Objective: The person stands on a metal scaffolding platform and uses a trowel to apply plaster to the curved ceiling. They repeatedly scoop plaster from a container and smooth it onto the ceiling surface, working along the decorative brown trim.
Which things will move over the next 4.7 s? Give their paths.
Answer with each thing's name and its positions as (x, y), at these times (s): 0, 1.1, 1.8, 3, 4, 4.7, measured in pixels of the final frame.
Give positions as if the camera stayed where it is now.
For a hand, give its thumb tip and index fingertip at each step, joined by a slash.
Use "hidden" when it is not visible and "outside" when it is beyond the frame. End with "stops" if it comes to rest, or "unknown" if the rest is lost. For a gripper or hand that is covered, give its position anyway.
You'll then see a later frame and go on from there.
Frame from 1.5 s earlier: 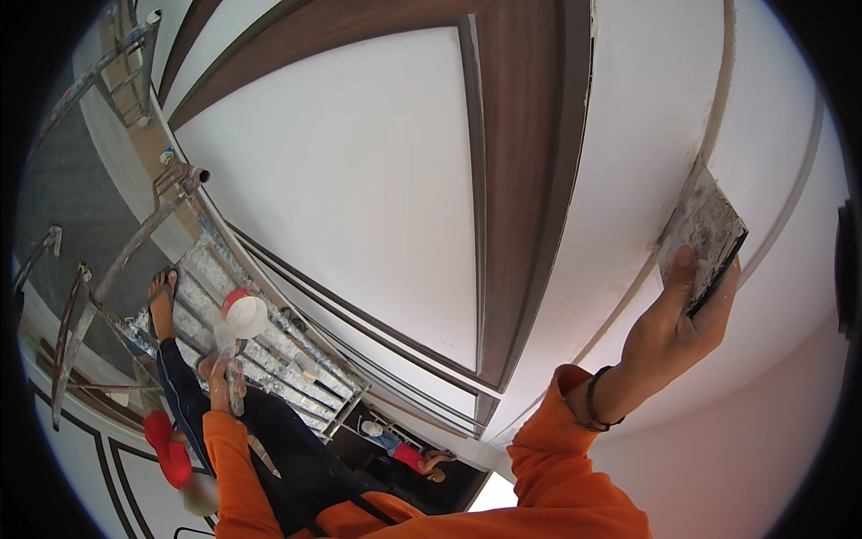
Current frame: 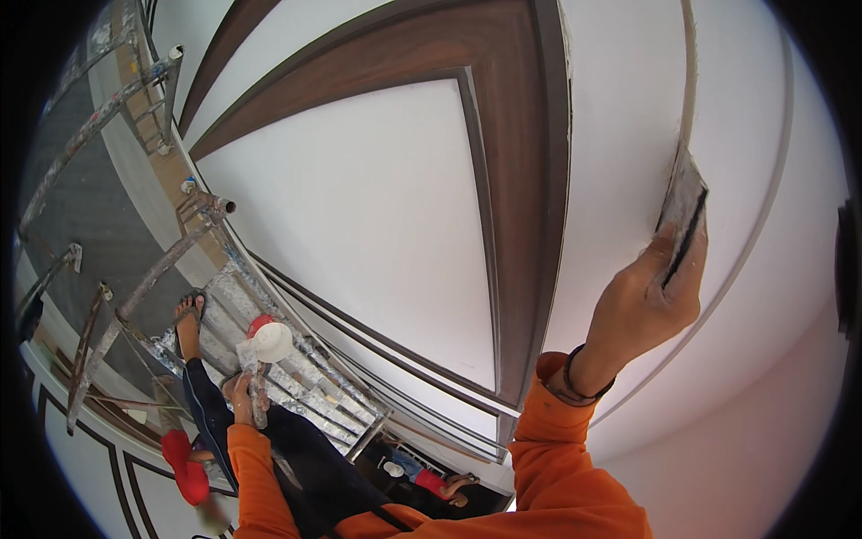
wide rectangular metal plaster scraper: (684, 216) (690, 240) (708, 135) (717, 121) (713, 196) (695, 188)
right hand: (670, 232)/(694, 200) (687, 263)/(700, 239) (698, 164)/(718, 118) (722, 139)/(734, 111) (715, 216)/(730, 191) (687, 206)/(706, 180)

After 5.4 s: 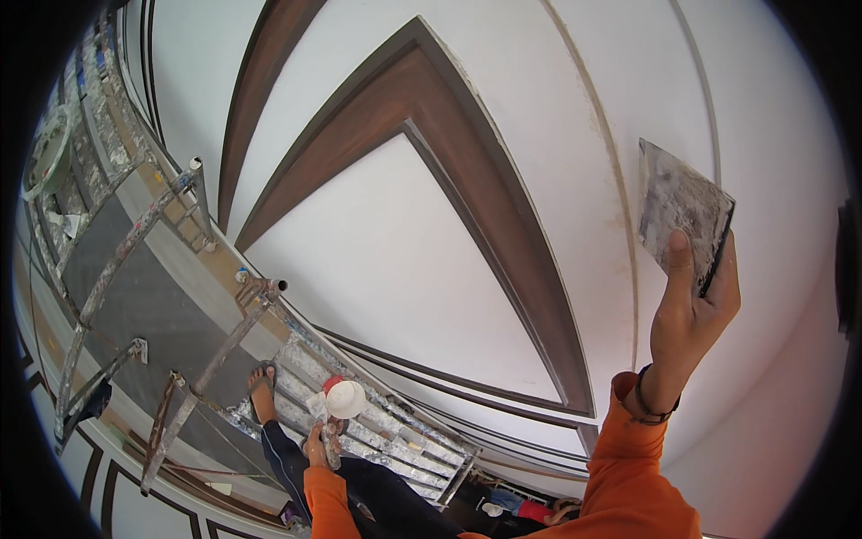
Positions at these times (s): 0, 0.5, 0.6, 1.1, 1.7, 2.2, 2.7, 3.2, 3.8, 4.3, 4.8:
wide rectangular metal plaster scraper: (683, 213) (625, 289) (623, 290) (617, 277) (617, 266) (601, 253) (605, 274) (626, 262) (647, 252) (642, 290) (620, 273)
right hand: (683, 232)/(695, 211) (615, 317)/(628, 279) (610, 317)/(627, 273) (600, 305)/(617, 256) (608, 291)/(618, 253) (602, 284)/(599, 239) (603, 309)/(599, 265) (628, 285)/(631, 242) (647, 273)/(653, 244) (636, 312)/(644, 285) (615, 294)/(621, 254)

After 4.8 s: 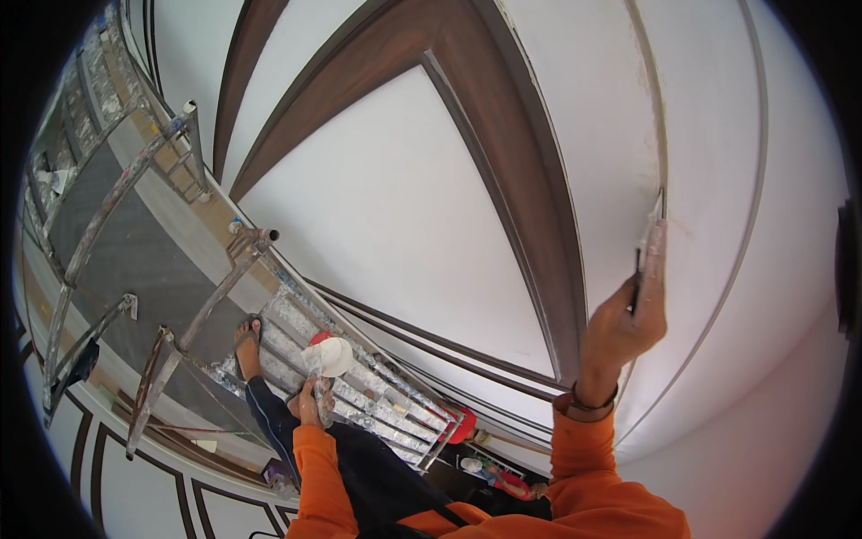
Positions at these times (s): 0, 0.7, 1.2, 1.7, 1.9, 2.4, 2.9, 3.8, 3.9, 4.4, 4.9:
wide rectangular metal plaster scraper: (649, 249) (662, 273) (676, 236) (678, 227) (680, 226) (677, 272) (682, 203) (689, 175) (694, 183) (686, 152) (672, 98)
right hand: (640, 271)/(654, 229) (653, 283)/(667, 257) (670, 245)/(678, 232) (673, 238)/(680, 225) (675, 238)/(681, 227) (674, 284)/(676, 274) (683, 219)/(687, 200) (694, 194)/(697, 167) (696, 202)/(698, 175) (692, 171)/(701, 140) (684, 119)/(683, 82)

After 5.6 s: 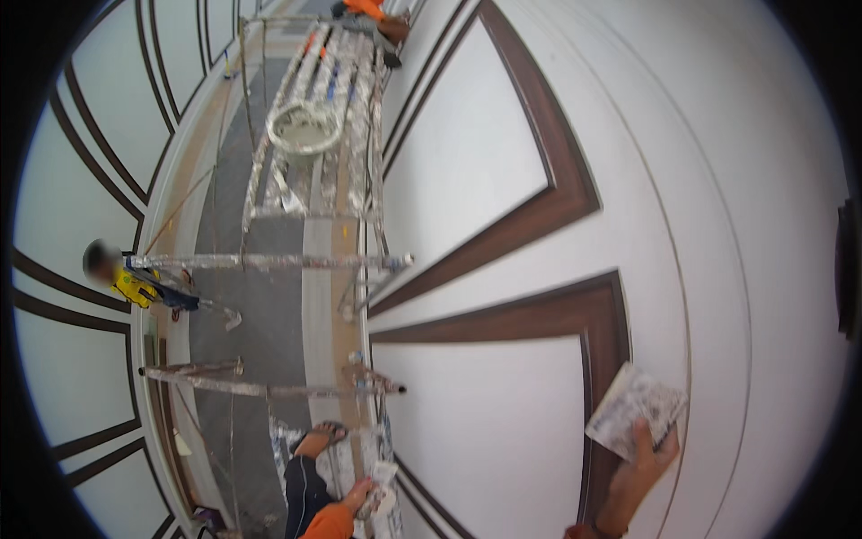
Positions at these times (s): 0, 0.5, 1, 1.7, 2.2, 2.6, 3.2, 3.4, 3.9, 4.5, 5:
wide rectangular metal plaster scraper: (636, 412) (573, 426) (572, 487) (508, 483) (468, 441) (478, 395) (489, 403) (461, 430) (372, 452) (402, 476) (378, 481)
narrow putty knife with handle: (377, 485) (438, 481) (459, 503) (421, 484) (396, 459) (316, 432) (307, 444) (308, 458) (291, 426) (333, 446) (312, 433)
left hand: (372, 485)/(379, 492) (421, 493)/(450, 484) (443, 518)/(470, 512) (404, 505)/(427, 491) (371, 482)/(391, 481) (310, 446)/(324, 446) (308, 446)/(325, 452) (308, 455)/(327, 458) (289, 427)/(308, 431) (330, 456)/(344, 460) (324, 444)/(335, 449)
right hand: (642, 417)/(652, 398) (575, 448)/(603, 414) (561, 505)/(592, 482) (486, 483)/(490, 475) (461, 439)/(457, 426) (485, 401)/(496, 381) (495, 409)/(505, 394) (467, 436)/(471, 424) (381, 453)/(379, 445) (411, 466)/(408, 462) (391, 474)/(396, 469)

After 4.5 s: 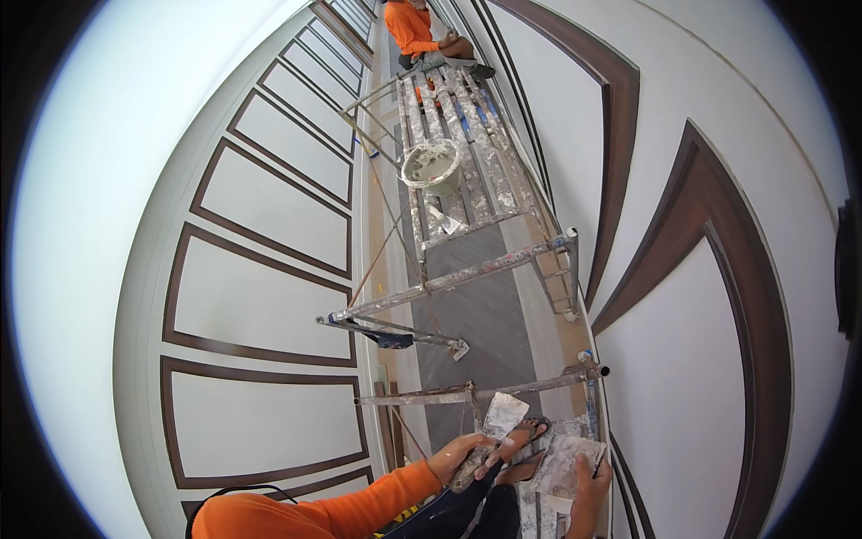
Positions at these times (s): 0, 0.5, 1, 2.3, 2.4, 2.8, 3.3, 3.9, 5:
wide rectangular metal plaster scraper: (570, 466) (550, 473) (568, 463) (693, 412) (693, 413) (661, 421) (547, 392) (552, 376) (804, 308)
narrow putty knife with handle: (496, 430) (479, 418) (465, 421) (439, 364) (441, 372) (485, 396) (512, 367) (495, 343) (509, 456)
left hand: (488, 440)/(507, 445) (487, 428)/(503, 436) (466, 430)/(481, 439) (430, 369)/(448, 375) (438, 374)/(454, 378) (470, 404)/(502, 401) (496, 398)/(509, 363) (482, 358)/(498, 338) (513, 443)/(517, 444)
right hand: (580, 454)/(582, 451) (565, 466)/(576, 461) (581, 458)/(584, 454) (699, 416)/(709, 403) (703, 416)/(712, 404) (681, 416)/(687, 399) (575, 380)/(579, 360) (574, 372)/(581, 353) unknown

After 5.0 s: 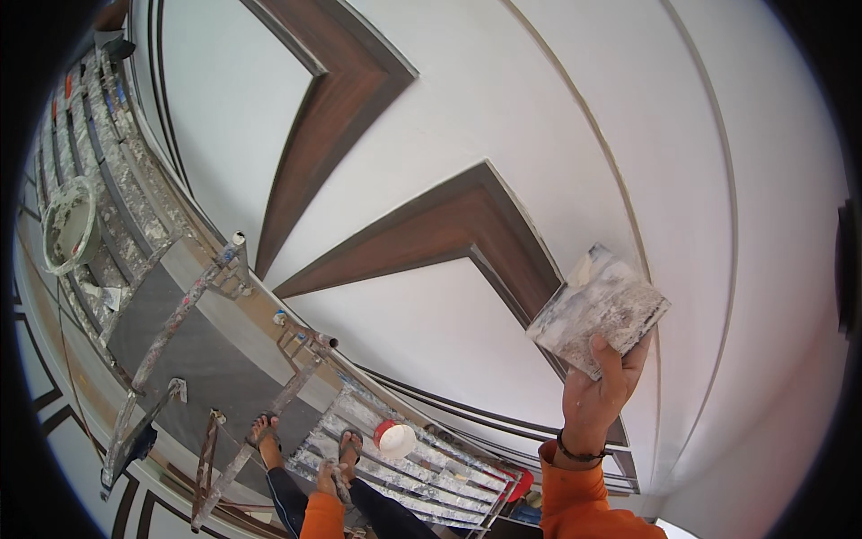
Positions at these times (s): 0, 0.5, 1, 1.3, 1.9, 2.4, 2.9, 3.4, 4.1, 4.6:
wide rectangular metal plaster scraper: (598, 311) (518, 346) (374, 438) (384, 444) (419, 420) (419, 382) (427, 420) (419, 413) (496, 428) (648, 435)
narrow putty knife with handle: (337, 472) (344, 464) (332, 417) (347, 426) (369, 397) (354, 371) (395, 405) (382, 388) (376, 387) (362, 378)
left hand: (329, 463)/(328, 458) (335, 465)/(350, 468) (340, 436)/(346, 417) (350, 443)/(355, 423) (364, 402)/(373, 405) (350, 379)/(355, 366) (387, 413)/(392, 403) (373, 393)/(376, 383) (370, 390)/(371, 384) (364, 387)/(360, 365)
right hand: (600, 339)/(636, 295) (532, 364)/(541, 308) (388, 443)/(386, 421) (397, 450)/(390, 431) (428, 416)/(424, 396) (423, 391)/(435, 375) (421, 421)/(424, 414) (417, 414)/(424, 417) (493, 435)/(501, 429) (648, 442)/(652, 441)

